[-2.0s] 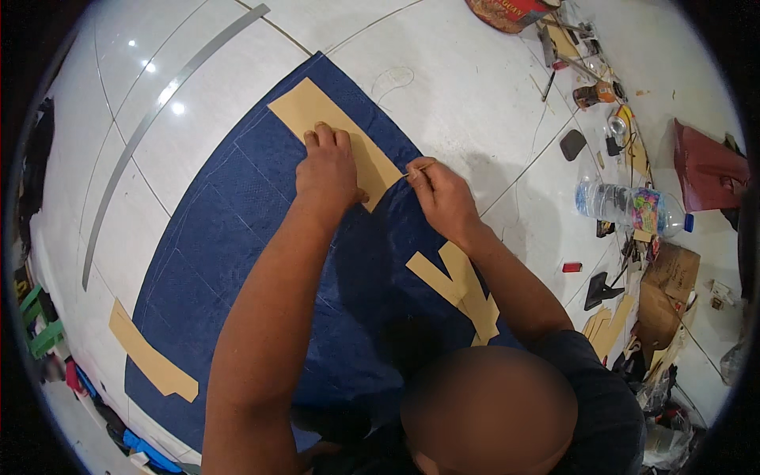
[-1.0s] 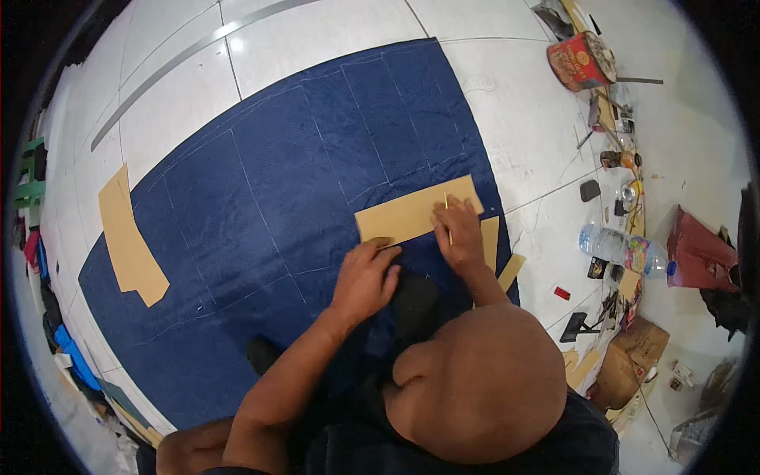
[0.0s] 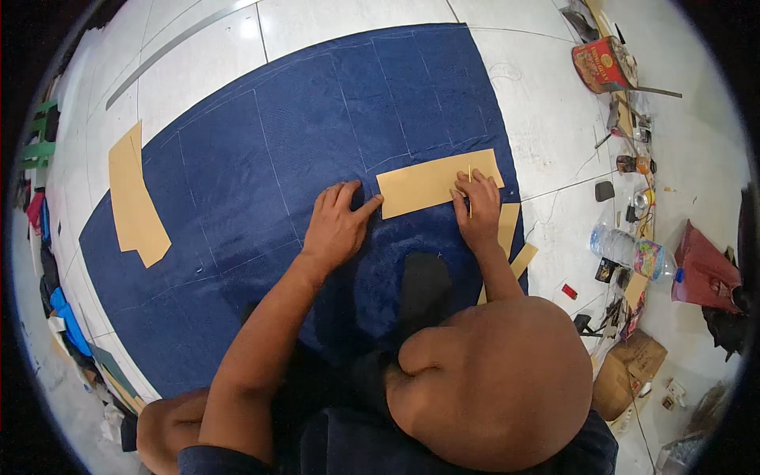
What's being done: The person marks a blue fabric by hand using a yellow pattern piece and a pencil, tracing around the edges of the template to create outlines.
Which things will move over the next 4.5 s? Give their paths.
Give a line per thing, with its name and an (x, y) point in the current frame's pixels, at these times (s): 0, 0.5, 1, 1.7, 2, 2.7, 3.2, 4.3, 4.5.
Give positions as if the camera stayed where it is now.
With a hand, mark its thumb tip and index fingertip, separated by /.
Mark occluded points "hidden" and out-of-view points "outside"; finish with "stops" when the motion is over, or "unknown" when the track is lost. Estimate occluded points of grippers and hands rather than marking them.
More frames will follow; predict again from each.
thin yellow pencil: (470, 191) (479, 194) (477, 199) (458, 179) (460, 171) (477, 201) stops
left hand: (360, 213)/(378, 192) (365, 218)/(381, 193) (372, 220)/(384, 191) (427, 241)/(431, 212) (416, 239)/(410, 196) (428, 243)/(416, 200) (445, 253)/(433, 207) stops
right hand: (455, 189)/(457, 179) (461, 191)/(465, 180) (463, 195)/(468, 184) (443, 184)/(448, 173) (448, 183)/(450, 168) (464, 205)/(471, 190) stops

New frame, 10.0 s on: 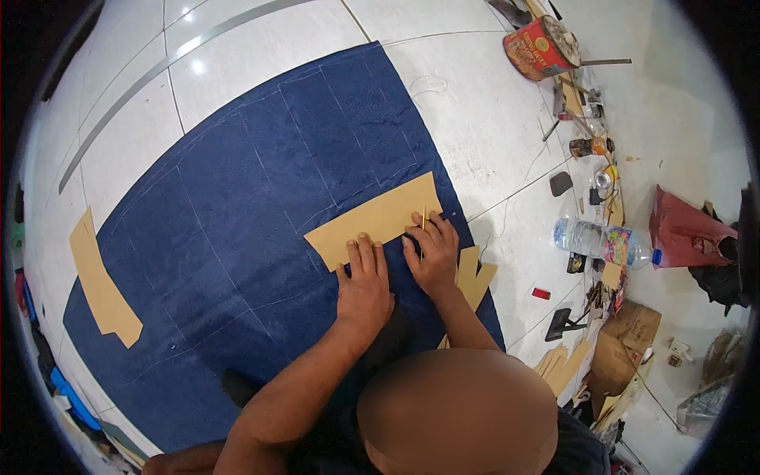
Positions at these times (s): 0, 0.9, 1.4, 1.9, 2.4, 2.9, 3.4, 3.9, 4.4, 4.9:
thin yellow pencil: (426, 233) (434, 236) (429, 231) (429, 229) (427, 230) (428, 229) (409, 216) (328, 232) (338, 226) (381, 208)
left hand: (387, 291)/(373, 239) (388, 289)/(375, 238) (387, 276)/(377, 239) (389, 275)/(378, 238) (388, 274)/(377, 237) (389, 273)/(381, 233) (394, 274)/(384, 232) (394, 283)/(386, 251) (397, 286)/(387, 249) (401, 288)/(383, 233)

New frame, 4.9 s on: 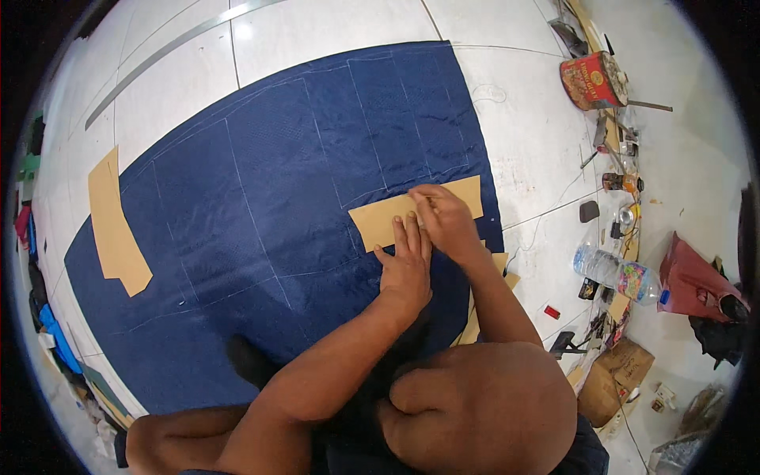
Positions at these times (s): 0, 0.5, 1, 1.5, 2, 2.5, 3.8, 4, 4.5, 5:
thin yellow pencil: (425, 199) (468, 190) (495, 182) (498, 182) (373, 216) (372, 214) (371, 214) (371, 208) (378, 209) (382, 229)
left hand: (424, 281)/(418, 224) (420, 282)/(418, 225) (419, 283)/(415, 223) (421, 274)/(420, 222) (430, 266)/(423, 236) stops
right hand: (417, 196)/(414, 188) (459, 180)/(454, 179) (488, 172)/(480, 172) (494, 172)/(488, 170) (367, 216)/(360, 207) (366, 217)/(358, 206) (363, 214)/(359, 206) (363, 209)/(359, 199) (370, 207)/(364, 198) (375, 229)/(373, 220)

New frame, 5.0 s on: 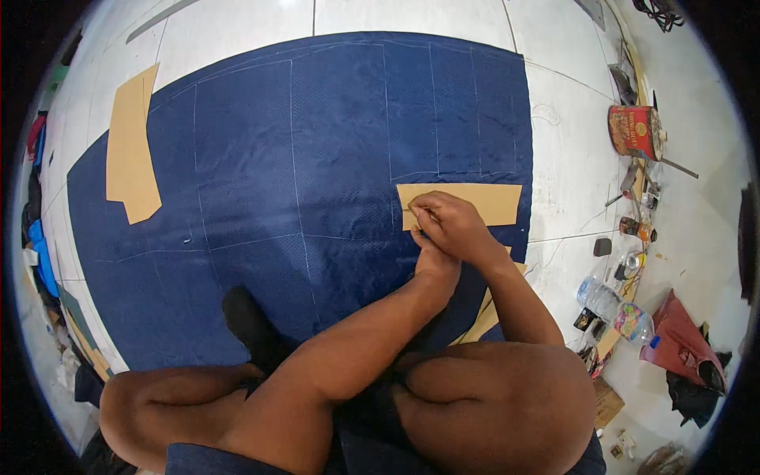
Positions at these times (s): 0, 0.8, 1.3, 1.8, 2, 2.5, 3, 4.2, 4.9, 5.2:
thin yellow pencil: (423, 211) (419, 222) (529, 252) (418, 239) (418, 238) (453, 235) (466, 231) (524, 233) (523, 197) (523, 197)
left hand: (449, 262)/(448, 231) (447, 258)/(447, 228) (453, 239)/(454, 215) (441, 226)/(439, 220) (428, 224)/(429, 217) (445, 220)/(444, 216) (450, 218)/(442, 210) (455, 240)/(462, 207) stops
right hand: (417, 209)/(415, 201) (410, 221)/(409, 217) (523, 242)/(516, 236) (412, 238)/(413, 231) (408, 236)/(410, 231) (442, 232)/(445, 227) (461, 230)/(465, 224) (523, 225)/(521, 221) (523, 187)/(519, 187) (524, 188)/(519, 187)

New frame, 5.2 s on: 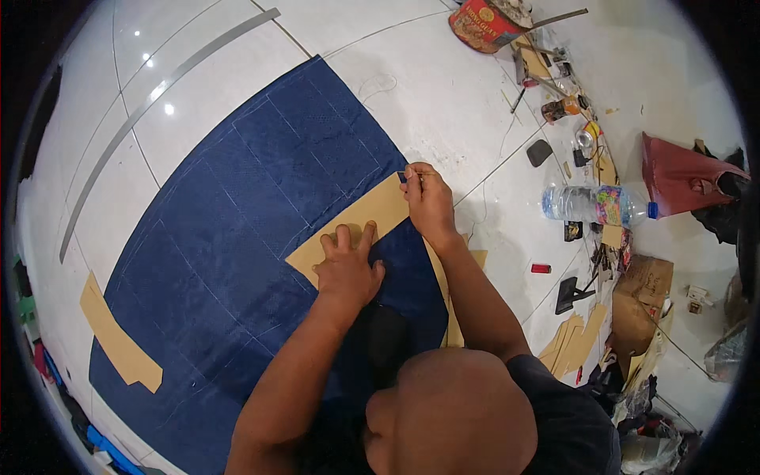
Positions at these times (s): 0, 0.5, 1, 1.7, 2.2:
thin yellow pencil: (417, 173) (416, 192) (424, 187) (416, 188) (426, 205)
left hand: (380, 261)/(369, 221) (380, 260)/(368, 219) (373, 232)/(372, 214) (381, 224)/(388, 199) (378, 222)/(399, 198)
right hand: (409, 167)/(408, 167) (412, 187)/(413, 183) (416, 182)/(415, 178) (412, 185)/(411, 180) (422, 202)/(421, 197)

